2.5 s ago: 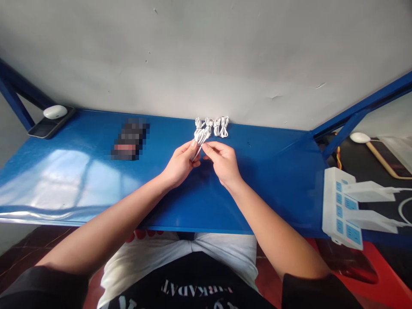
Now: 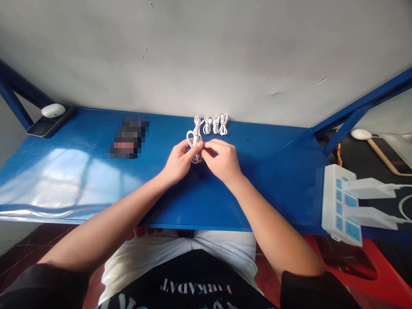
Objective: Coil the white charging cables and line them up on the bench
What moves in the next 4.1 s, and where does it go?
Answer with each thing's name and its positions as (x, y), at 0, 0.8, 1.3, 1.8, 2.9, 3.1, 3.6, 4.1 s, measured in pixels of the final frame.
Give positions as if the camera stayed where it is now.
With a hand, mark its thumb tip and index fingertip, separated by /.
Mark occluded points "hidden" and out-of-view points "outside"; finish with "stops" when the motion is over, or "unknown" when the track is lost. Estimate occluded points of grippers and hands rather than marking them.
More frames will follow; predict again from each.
left hand: (204, 144)/(203, 149) (197, 139)/(193, 151) (195, 139)/(196, 154) (199, 139)/(197, 150) (196, 138)/(202, 142) (201, 141)/(206, 147) (205, 146)/(208, 152) (206, 148)/(207, 155)
right hand: (201, 149)/(197, 153) (196, 151)/(193, 154) (200, 148)/(197, 153) (196, 148)/(199, 152) (197, 147)/(197, 144) (198, 152)/(199, 147) (200, 158)/(196, 140) (201, 160)/(197, 138)

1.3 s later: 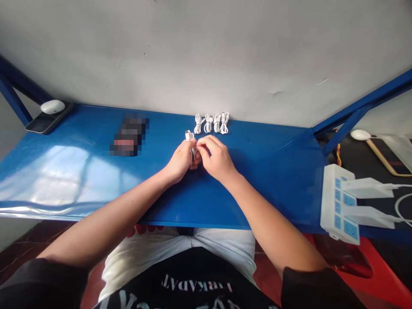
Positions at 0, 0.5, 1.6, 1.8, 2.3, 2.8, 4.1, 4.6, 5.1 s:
white charging cable: (191, 146) (194, 141) (194, 141) (198, 145) (200, 150) (200, 152) (200, 146) (203, 150) (200, 145)
left hand: (196, 137)/(196, 152) (200, 137)/(198, 148) (196, 136)/(203, 140) (202, 139)/(206, 145) (206, 144)/(209, 150) (207, 146)/(208, 153) (208, 150)/(205, 151) (209, 155)/(207, 152) (205, 148)/(204, 148)
right hand: (201, 146)/(198, 152) (197, 146)/(200, 150) (198, 145)/(198, 142) (199, 150)/(199, 145) (201, 156)/(197, 138) (202, 159)/(198, 136) (204, 157)/(208, 145) (208, 159)/(209, 147) (203, 152)/(202, 144)

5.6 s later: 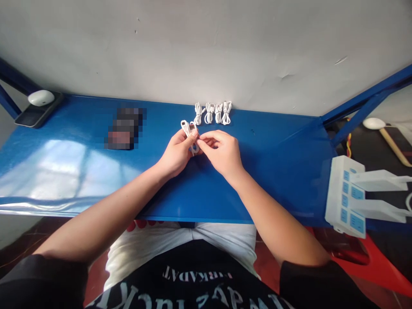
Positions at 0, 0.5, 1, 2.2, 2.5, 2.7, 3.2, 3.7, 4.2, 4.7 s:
white charging cable: (191, 136) (193, 140) (192, 140) (200, 138) (201, 138) (200, 134) (198, 136) (198, 138) (197, 131) (196, 130)
left hand: (202, 131)/(199, 135) (201, 132)/(201, 135) (200, 130)/(202, 136) (202, 151)/(211, 134) (205, 139)/(209, 135) (206, 132)/(206, 133) (201, 130)/(208, 137) (194, 120)/(210, 133) (196, 124)/(203, 137) (190, 116)/(209, 127)
right hand: (199, 142)/(198, 141) (202, 139)/(198, 144) (202, 141)/(202, 144) (206, 139)/(205, 143) (207, 140)/(205, 143) (205, 141)/(202, 143) (206, 141)/(204, 143) (206, 143)/(203, 147) (201, 142)/(200, 147) (195, 135)/(190, 137)

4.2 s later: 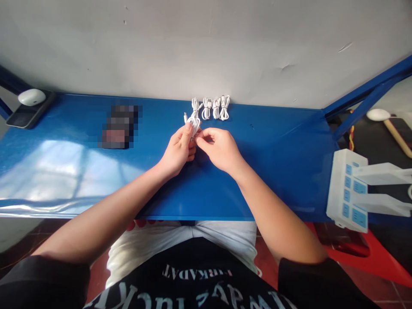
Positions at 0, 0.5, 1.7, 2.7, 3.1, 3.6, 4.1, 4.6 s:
white charging cable: (192, 128) (191, 126) (194, 132) (193, 139) (196, 138) (193, 134) (197, 135) (179, 118)
left hand: (191, 120)/(200, 134) (185, 111)/(206, 123) (200, 137)/(202, 131) (196, 139)/(200, 138) (201, 140)/(206, 134) (198, 134)/(200, 131) (201, 141)/(203, 131) (184, 117)/(176, 113)
right hand: (197, 139)/(196, 144) (190, 132)/(186, 134) (200, 131)/(204, 139) (201, 137)/(197, 138) (201, 136)/(202, 143) (199, 134)/(201, 136) (199, 136)/(201, 141) (205, 127)/(207, 136)

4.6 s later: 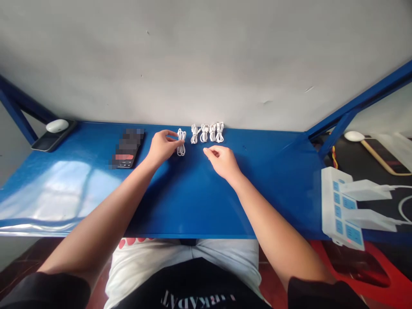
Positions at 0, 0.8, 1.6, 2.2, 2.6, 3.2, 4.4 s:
white charging cable: (182, 142) (184, 132) (184, 132) (184, 132) (183, 136) (183, 134) (188, 152)
left hand: (186, 142)/(179, 138) (197, 158)/(197, 161) (194, 155)/(193, 158) (189, 152)/(193, 142) (188, 152)/(191, 144) (187, 152)/(190, 146) (196, 157)/(195, 150)
right hand: (204, 150)/(206, 157) (208, 153)/(212, 158) (209, 153)/(213, 158) (210, 150)/(214, 155) (218, 145)/(220, 137) (213, 151)/(217, 136) (197, 153)/(197, 156)

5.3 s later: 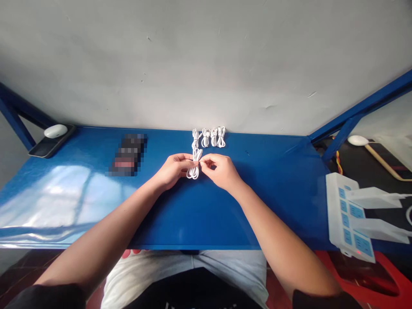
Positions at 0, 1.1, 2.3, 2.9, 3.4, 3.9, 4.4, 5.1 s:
white charging cable: (195, 165) (196, 162) (202, 171) (206, 204) (204, 194) stops
white charging cable: (195, 138) (195, 138) (195, 138) (195, 138) (195, 138) (195, 138) (195, 138) (187, 149)
thin black twist tie: (198, 163) (198, 160) (215, 148) (225, 160) hidden hidden hidden hidden
left hand: (198, 163)/(197, 161) (200, 162)/(195, 159) (203, 173)/(200, 172) (208, 207)/(210, 206) (203, 173)/(205, 168) (195, 159)/(200, 147) (198, 161)/(200, 145) (193, 156)/(184, 163)
right hand: (202, 164)/(199, 166) (202, 158)/(202, 162) (216, 147)/(215, 152) (229, 160)/(231, 163) (225, 146)/(220, 140) (217, 151)/(215, 144) (216, 152)/(212, 140) (215, 152)/(213, 144)

